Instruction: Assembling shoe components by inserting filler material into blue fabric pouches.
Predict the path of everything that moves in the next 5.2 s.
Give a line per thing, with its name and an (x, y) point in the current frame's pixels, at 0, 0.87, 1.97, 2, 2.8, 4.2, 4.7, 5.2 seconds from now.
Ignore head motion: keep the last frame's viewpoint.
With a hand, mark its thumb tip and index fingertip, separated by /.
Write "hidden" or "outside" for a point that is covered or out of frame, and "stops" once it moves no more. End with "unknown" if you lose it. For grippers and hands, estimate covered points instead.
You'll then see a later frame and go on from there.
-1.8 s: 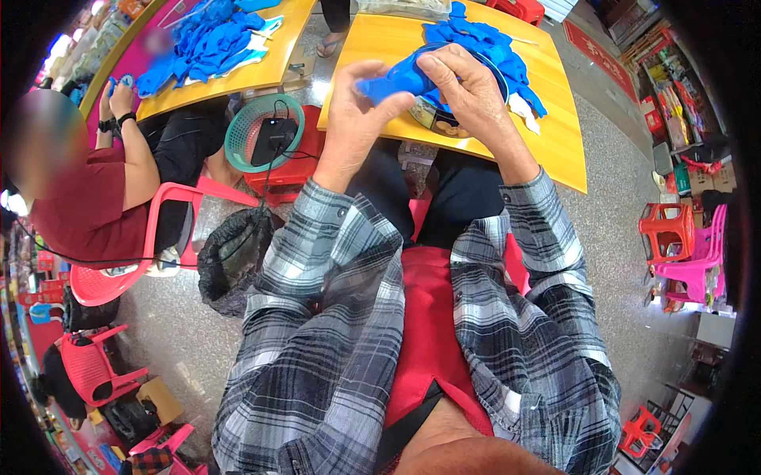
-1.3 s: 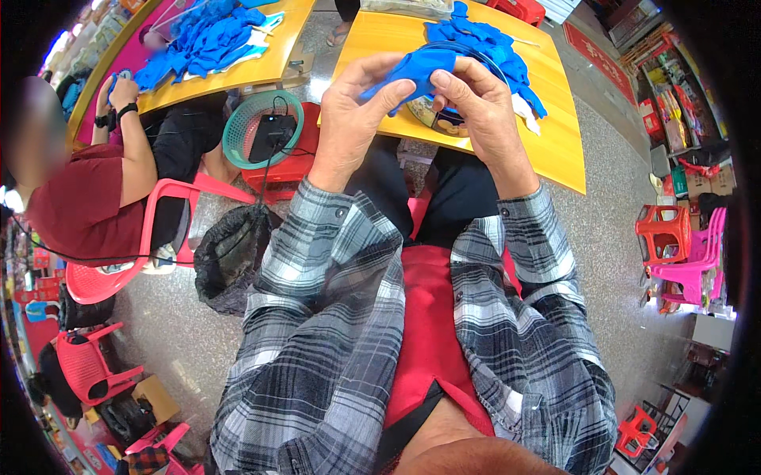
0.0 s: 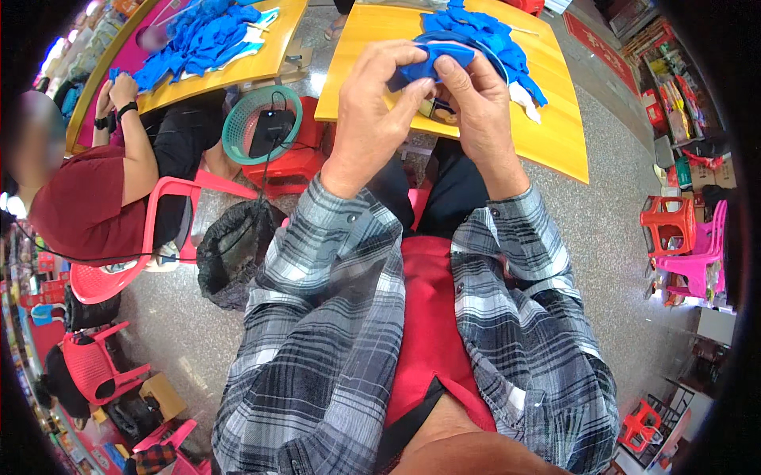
blue fabric pouch: (426, 65) (452, 63) (446, 195) (446, 195) (422, 213) (444, 115) (468, 102) (545, 37)
left hand: (424, 84)/(417, 60) (438, 106)/(434, 76) (392, 73)/(391, 73) (389, 81)/(391, 81) (417, 199)/(431, 188) (413, 115)/(427, 98) (443, 118)/(439, 101) (482, 126)/(485, 121)
right hand: (446, 64)/(437, 54) (465, 66)/(442, 52) (437, 80)/(430, 76) (432, 91)/(427, 87) (431, 176)/(434, 180) (466, 120)/(455, 103) (467, 125)/(459, 96) (549, 39)/(525, 33)

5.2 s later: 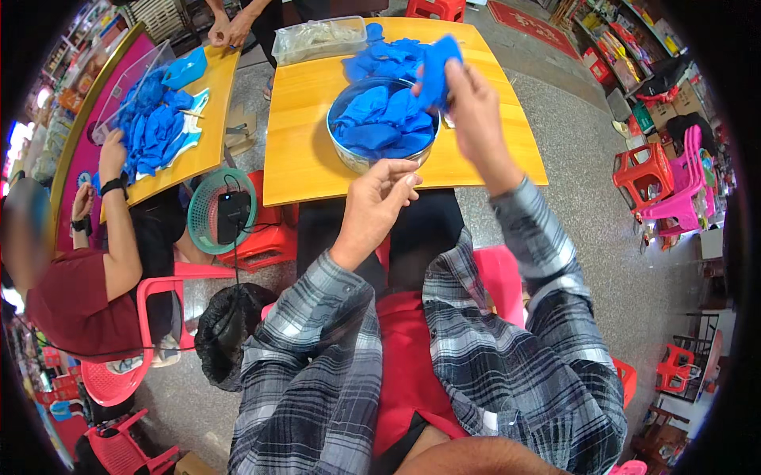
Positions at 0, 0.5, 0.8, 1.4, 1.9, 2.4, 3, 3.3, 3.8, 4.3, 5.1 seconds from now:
blue fabric pouch: (438, 71) (419, 60) hidden hidden hidden hidden hidden hidden hidden hidden hidden
left hand: (410, 177)/(414, 169) (328, 187)/(334, 179) (307, 178)/(311, 172) (309, 204)/(313, 203) (292, 205)/(296, 203) (241, 221)/(244, 214) (203, 362)/(208, 363) (223, 349)/(229, 354) (277, 358)/(267, 349) (277, 355)/(273, 350) (271, 362)/(270, 350)
right hand: (452, 63)/(430, 65) (419, 57)/(424, 56) (530, 62)/outside unknown

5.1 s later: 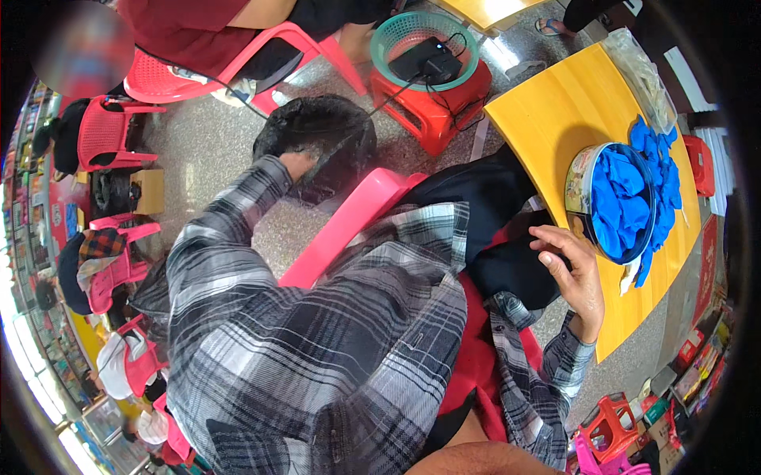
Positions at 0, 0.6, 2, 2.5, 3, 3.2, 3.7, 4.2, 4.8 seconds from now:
small clear plastic bag of filler: hidden (250, 103) (595, 103) (614, 104) (616, 130) (621, 152) (626, 111) (630, 122) (637, 144)
clear plastic bag of filler: hidden (252, 134) (579, 119) (592, 131) stops
left hand: (291, 173)/(302, 163) (248, 118)/(254, 90) (586, 102)/(589, 95) (623, 79)/(620, 85) (618, 79)/(622, 101) (619, 132)/(620, 122) (641, 86)/(642, 96) (611, 106)/(616, 102) (628, 119)/(634, 119)
right hand: (540, 258)/(537, 235) (539, 261)/(535, 237) (629, 227)/(625, 213) (624, 143)/(642, 119) (640, 133)/(624, 129) (637, 131)/(624, 132) (655, 143)/(641, 117) (658, 144)/(651, 131) (663, 160)/(653, 150)

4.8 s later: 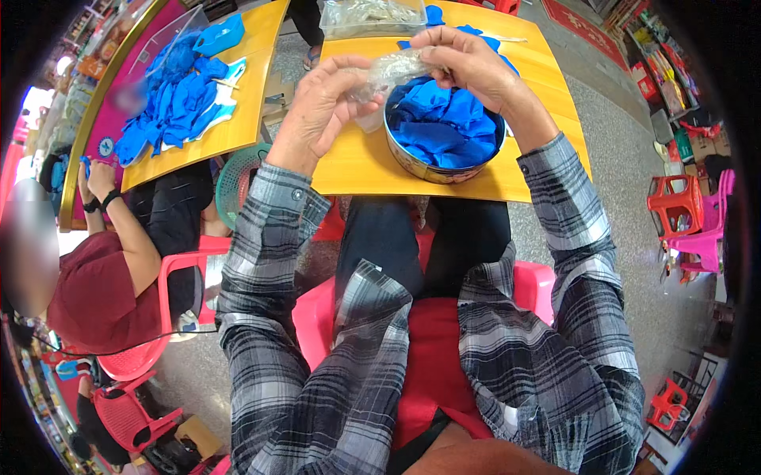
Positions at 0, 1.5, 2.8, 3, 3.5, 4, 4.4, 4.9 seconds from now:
small clear plastic bag of filler: (394, 71) (540, 118) (474, 115) (467, 110) (456, 115) (456, 118) (452, 113) (455, 96)
blue fabric pouch: hidden (466, 101) (439, 75) (433, 68) (431, 64) (427, 67) (428, 64) (433, 62)
left hand: (359, 72)/(370, 62) (468, 107)/(455, 99) (450, 105)/(445, 103) (444, 95)/(437, 93) (432, 93)/(431, 90) (431, 97)/(431, 93) (435, 94)/(431, 89) (439, 95)/(431, 90)
right hand: (421, 47)/(415, 51) (544, 79)/(524, 84) (467, 99)/(457, 83) (462, 102)/(458, 83) (462, 103)/(457, 86) (456, 99)/(455, 90) (455, 101)/(457, 95) (457, 99)/(465, 89)

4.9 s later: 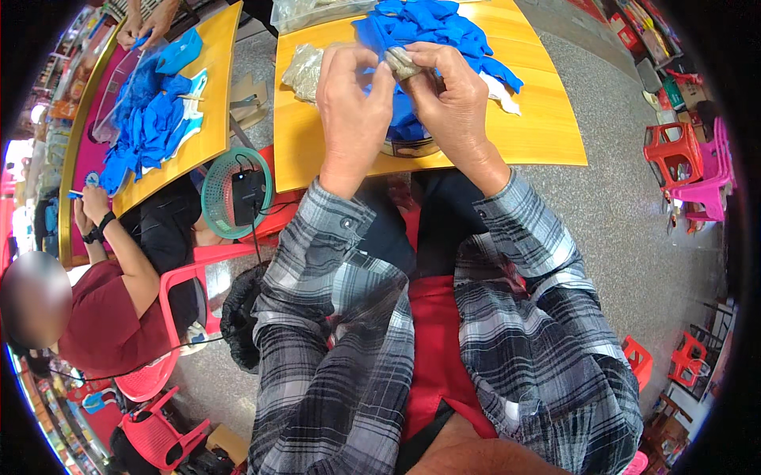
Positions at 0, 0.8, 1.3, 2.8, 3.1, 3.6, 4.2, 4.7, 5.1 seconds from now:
small clear plastic bag of filler: (404, 68) (385, 73) (387, 78) (415, 69) (403, 71) (408, 80) (400, 91) (404, 97) (406, 99)
blue fabric pouch: (373, 38) (362, 51) (364, 55) hidden (365, 44) (363, 49) (360, 52) (364, 63) (367, 63)
left hand: (387, 70)/(376, 67) (371, 75)/(371, 69) (373, 68)/(373, 72) (399, 66)/(390, 67) (390, 63)/(370, 55) (380, 66)/(376, 67) (377, 70)/(369, 69) (372, 69)/(361, 68) (369, 72)/(363, 72)
right hand: (409, 71)/(414, 58) (404, 74)/(391, 59) (397, 71)/(389, 65) (399, 64)/(399, 55) (400, 50)/(402, 43) (403, 59)/(401, 50) (392, 67)/(386, 55) (386, 73)/(386, 61) (384, 74)/(384, 68)

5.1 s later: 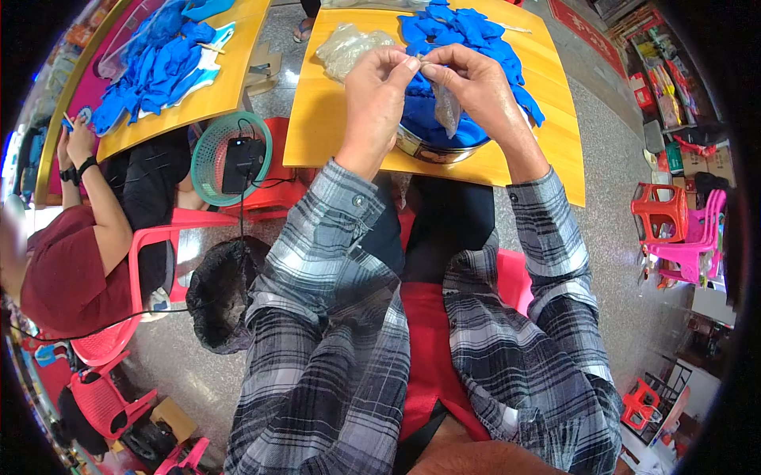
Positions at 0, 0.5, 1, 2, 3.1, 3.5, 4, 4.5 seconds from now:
small clear plastic bag of filler: (442, 97) (441, 88) (446, 97) (459, 99) (462, 86) (454, 93) (451, 84) (440, 55)
blue fabric pouch: (415, 53) (419, 48) (418, 49) (427, 53) (437, 52) (428, 67) (436, 68) (423, 92)
left hand: (415, 62)/(409, 61) (426, 67)/(411, 62) (424, 70)/(415, 65) (427, 82)/(419, 80) (440, 83)/(422, 60) (434, 75)/(425, 68) (436, 74)/(437, 71) (417, 40)/(415, 35)
right hand: (428, 68)/(428, 63) (437, 54)/(443, 50) (432, 56)/(437, 42) (438, 65)/(428, 74) (463, 69)/(436, 65) (456, 52)/(437, 68) (478, 111)/(453, 41) (443, 64)/(430, 38)

